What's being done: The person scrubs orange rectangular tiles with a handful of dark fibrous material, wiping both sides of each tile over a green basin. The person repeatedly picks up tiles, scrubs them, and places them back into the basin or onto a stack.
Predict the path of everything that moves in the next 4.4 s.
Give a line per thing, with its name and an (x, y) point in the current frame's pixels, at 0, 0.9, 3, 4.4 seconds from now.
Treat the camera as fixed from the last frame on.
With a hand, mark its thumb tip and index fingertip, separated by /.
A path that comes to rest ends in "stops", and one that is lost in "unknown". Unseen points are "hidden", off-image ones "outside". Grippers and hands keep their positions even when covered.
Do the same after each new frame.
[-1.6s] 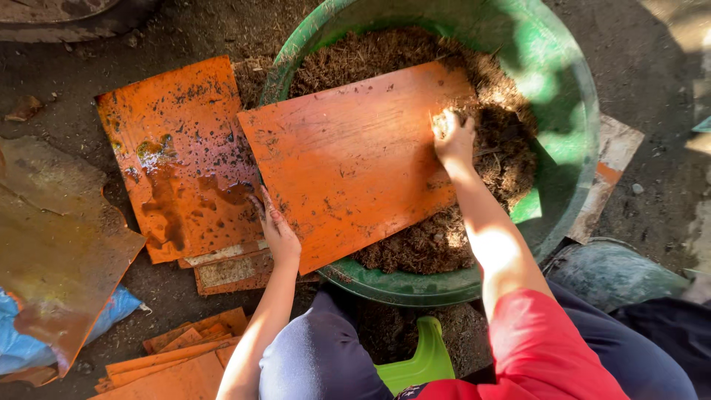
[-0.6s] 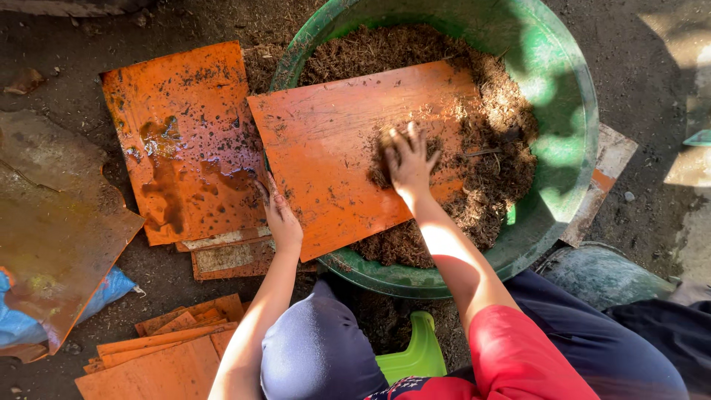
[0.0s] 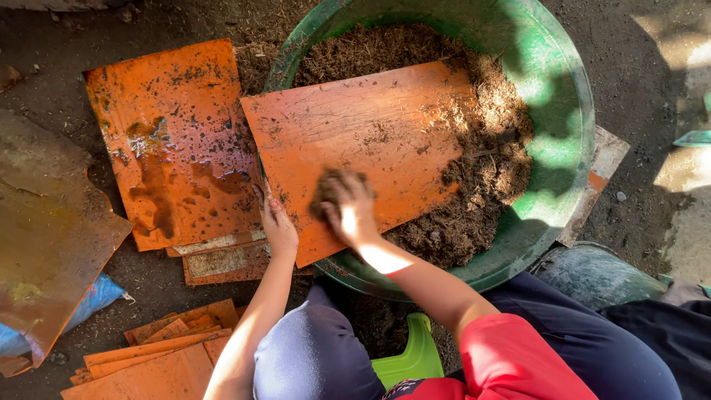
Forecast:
long orange rectangular tile: (358, 153) (350, 160) (295, 161) (304, 172)
handful of dark fibrous material: (337, 194) (331, 91) (346, 173) (382, 117)
left hand: (273, 198)/(277, 197) (267, 203)/(259, 196) (200, 196)/(190, 211) (212, 200)/(202, 206)
right hand: (327, 202)/(328, 178) (313, 90)/(316, 78) (332, 175)/(335, 149) (365, 113)/(369, 95)

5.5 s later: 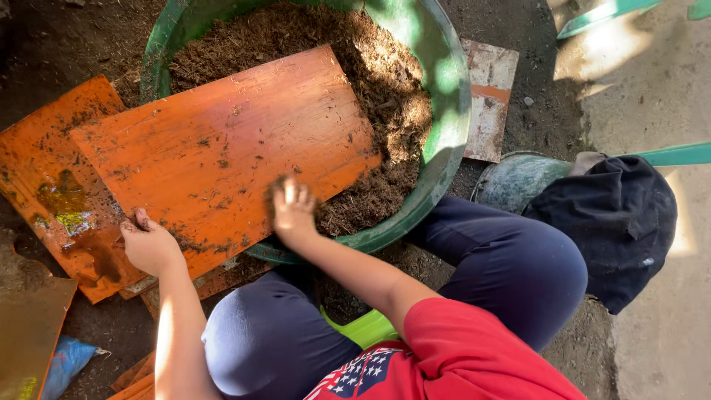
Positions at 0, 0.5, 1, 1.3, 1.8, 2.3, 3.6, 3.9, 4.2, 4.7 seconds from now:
long orange rectangular tile: (228, 158) (220, 165) (229, 163) (237, 158) (246, 154) (251, 158) outside (313, 17) (346, 29) (340, 32)
handful of dark fibrous material: (287, 200) (379, 148) (402, 131) (402, 136) (369, 83) hidden hidden hidden hidden hidden
left hand: (139, 214)/(143, 225) (138, 225)/(142, 229) (139, 224)/(141, 229) (142, 208)/(141, 217) (140, 160)/(106, 134) (133, 221)/(128, 227) unknown
right hand: (293, 213)/(283, 183) (366, 153)/(377, 125) (389, 140)/(381, 125) (405, 141)/(392, 126) (376, 96)/(355, 67) (343, 131)/(330, 98) outside outside outside outside

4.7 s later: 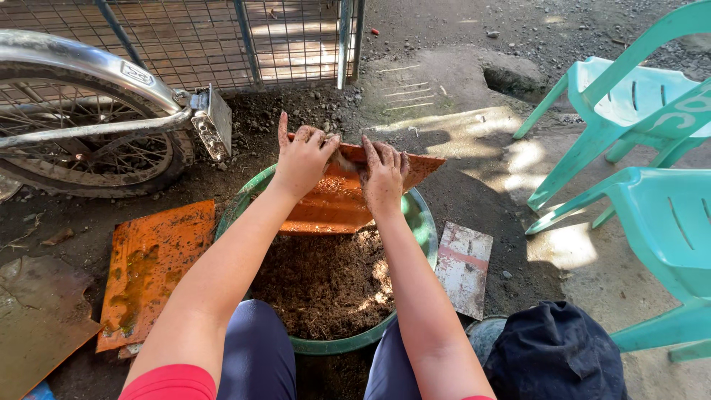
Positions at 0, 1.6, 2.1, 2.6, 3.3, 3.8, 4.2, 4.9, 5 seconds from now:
long orange rectangular tile: (342, 189) hidden (243, 160) (112, 188) outside outside stops
shorter orange rectangular tile: (153, 272) (153, 272) (153, 272) (153, 272) (153, 272) (153, 272) (116, 249) (126, 230) (123, 231)
right hand: (364, 164)/(366, 137) (378, 165)/(400, 156) (373, 168)/(387, 160) (373, 177)/(383, 167) (360, 208)/(363, 196) (344, 204)/(349, 188) (349, 221)/(348, 208) (355, 225)/(358, 213) (351, 222)/(354, 213)

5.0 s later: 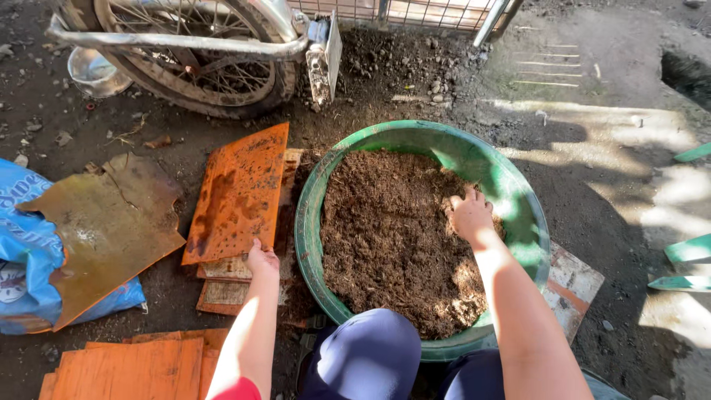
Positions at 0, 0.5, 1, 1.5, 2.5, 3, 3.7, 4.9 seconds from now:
shorter orange rectangular tile: (239, 194) (165, 203) (246, 141) (410, 221) (388, 223) (387, 231) stops
handful of dark fibrous material: (463, 208) (471, 206) (494, 235) (426, 307) (440, 300) (373, 246) (348, 262) (425, 220)
left hand: (249, 225)/(257, 225) (176, 200)/(152, 206) (216, 146)/(206, 140) (348, 214)/(342, 208) (318, 239)/(318, 236) (316, 260)/(313, 252) (316, 265)/(312, 250) (316, 273)/(308, 264)
right hand: (449, 211)/(454, 201) (458, 213)/(459, 196) (483, 249)/(483, 233) (409, 325)/(415, 293) (418, 300)/(422, 278) (356, 262)/(366, 236) (347, 273)/(356, 250) (409, 218)/(420, 202)

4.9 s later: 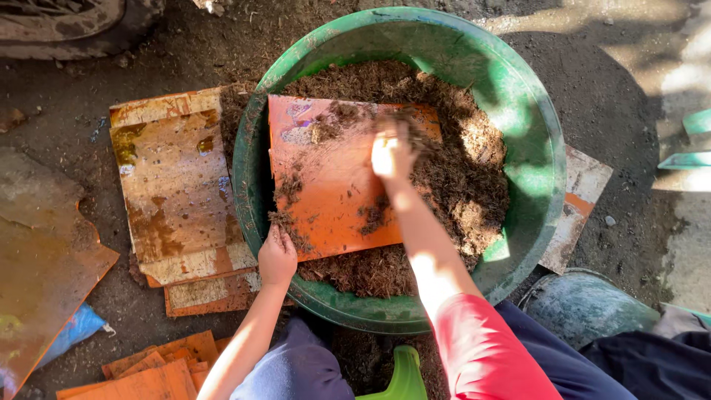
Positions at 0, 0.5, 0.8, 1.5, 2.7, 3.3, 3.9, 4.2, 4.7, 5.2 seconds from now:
shorter orange rectangular tile: (353, 176) (363, 159) (359, 158) (360, 162) (361, 184) (354, 187) (356, 174) (348, 179) (352, 188) (349, 188)
handful of dark fibrous material: (400, 139) (478, 182) (471, 212) (348, 193) (319, 151) (447, 140) (330, 200) (429, 164) (355, 156) (444, 141)
left hand: (285, 234)/(274, 223) (299, 219)/(289, 206) (304, 217)/(291, 202) (296, 215)/(290, 208) (298, 232)/(289, 223) (293, 233)/(286, 230) (292, 223)/(286, 215) (287, 231)/(279, 224) (284, 231)/(276, 224) (284, 237)/(279, 232)
right hand: (380, 141)/(391, 115) (452, 193)/(477, 160) (458, 204)/(484, 182) (337, 209)/(358, 163) (307, 151)/(308, 138) (432, 146)/(428, 129) (304, 217)/(311, 186) (405, 171)/(405, 155) (331, 159)/(335, 140) (422, 139)/(429, 119)

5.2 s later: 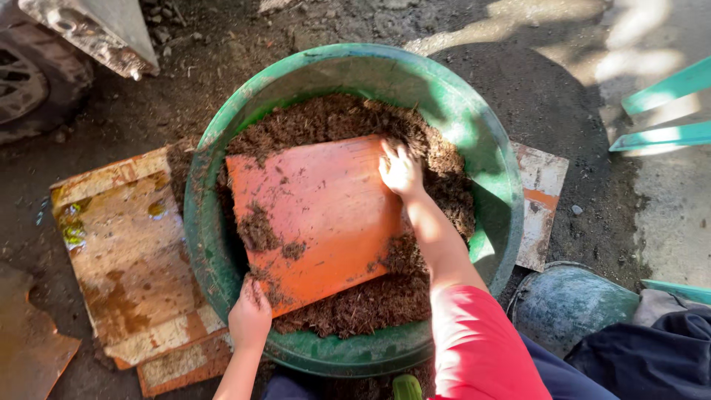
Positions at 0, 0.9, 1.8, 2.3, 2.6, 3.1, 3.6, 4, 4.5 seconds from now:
shorter orange rectangular tile: (317, 220) (333, 202) (331, 199) (333, 194) (339, 206) (342, 205) (332, 207) stops
handful of dark fibrous material: (402, 158) (387, 258) (353, 285) (293, 241) (273, 169) (281, 229) (390, 221) (279, 251) (403, 227)
left hand: (256, 284)/(251, 278) (270, 257)/(262, 246) (257, 250)/(258, 238) (265, 252)/(262, 247) (276, 270)/(265, 255) (274, 276)/(263, 261) (261, 261)/(260, 251) (255, 263)/(258, 258) (278, 263)/(260, 262)
right hand: (381, 160)/(384, 139) (371, 261)/(377, 255) (352, 296)/(340, 275) (294, 269)/(276, 248) (267, 177)/(248, 169) (273, 248)/(258, 225) (369, 222)/(383, 201) (265, 267)/(256, 244) (389, 211)/(401, 191)

